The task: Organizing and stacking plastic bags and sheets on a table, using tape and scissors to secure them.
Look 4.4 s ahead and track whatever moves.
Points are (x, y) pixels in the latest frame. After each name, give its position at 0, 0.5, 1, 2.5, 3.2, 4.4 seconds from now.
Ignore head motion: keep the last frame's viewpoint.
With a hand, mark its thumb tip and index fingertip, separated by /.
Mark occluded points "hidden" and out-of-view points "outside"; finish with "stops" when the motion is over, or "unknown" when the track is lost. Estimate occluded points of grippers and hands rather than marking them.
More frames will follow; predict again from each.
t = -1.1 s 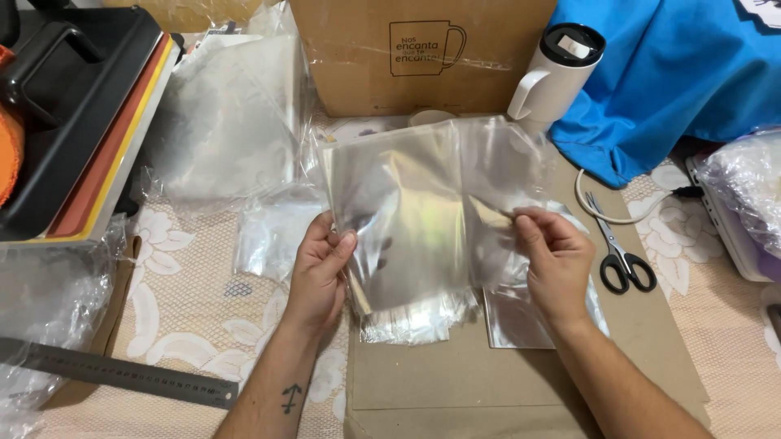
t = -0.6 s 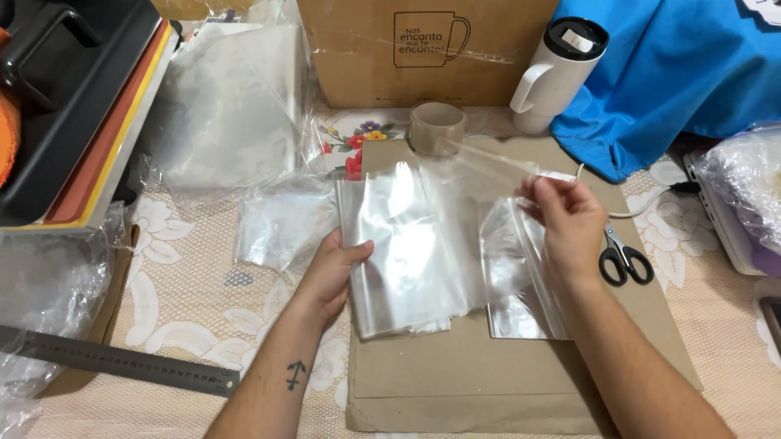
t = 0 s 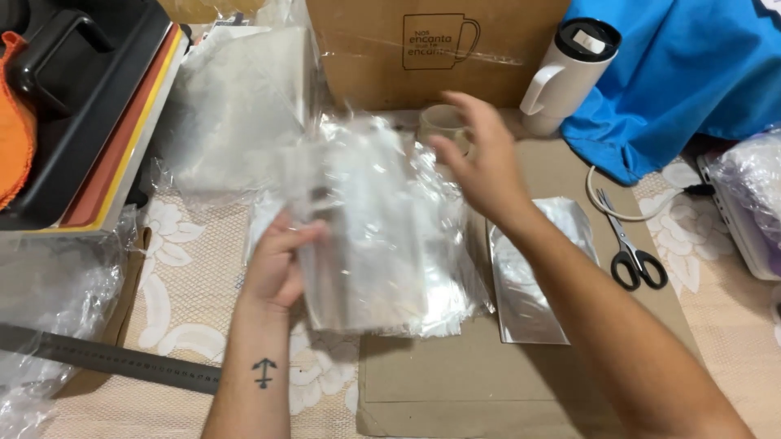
folded bundle of clear plastic sheets: (358, 232) (291, 199) (349, 238) (413, 300) (415, 306) (443, 317)
stack of small clear plastic bags: (442, 278) (418, 260) (410, 220) (390, 198) stops
left hand: (326, 230)/(321, 194) (260, 210)/(260, 185) (309, 227)/(311, 196) (360, 308)/(393, 309) (380, 315)/(417, 321) (326, 308)/(302, 256)
right hand: (428, 148)/(438, 103) (432, 356)/(451, 248) (427, 244)/(432, 197) (488, 317)/(473, 314) (475, 313)/(472, 315) (520, 297)/(525, 276)

